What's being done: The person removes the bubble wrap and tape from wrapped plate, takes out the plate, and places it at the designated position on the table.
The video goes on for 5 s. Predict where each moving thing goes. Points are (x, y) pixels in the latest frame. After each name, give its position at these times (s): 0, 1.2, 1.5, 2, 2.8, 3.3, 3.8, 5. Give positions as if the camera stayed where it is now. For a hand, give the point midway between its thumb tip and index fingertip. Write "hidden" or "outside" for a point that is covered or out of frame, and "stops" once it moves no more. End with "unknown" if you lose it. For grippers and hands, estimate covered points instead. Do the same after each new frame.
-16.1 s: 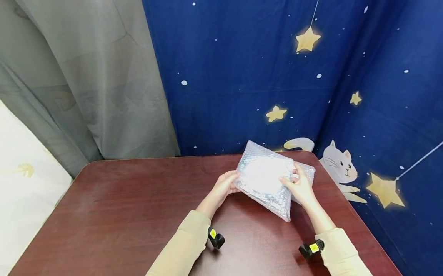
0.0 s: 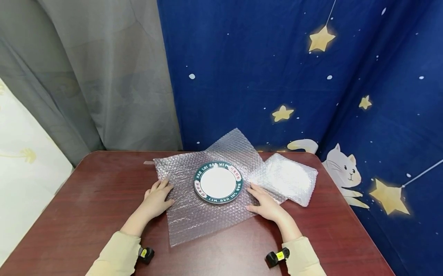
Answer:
white plate with green lettered rim: (218, 182) (218, 182) (218, 183) (218, 182) (217, 183) (214, 182) (213, 181) (207, 177)
left hand: (169, 193) (190, 187) (192, 184) (193, 184) (192, 185) (189, 185) (189, 185) (180, 183)

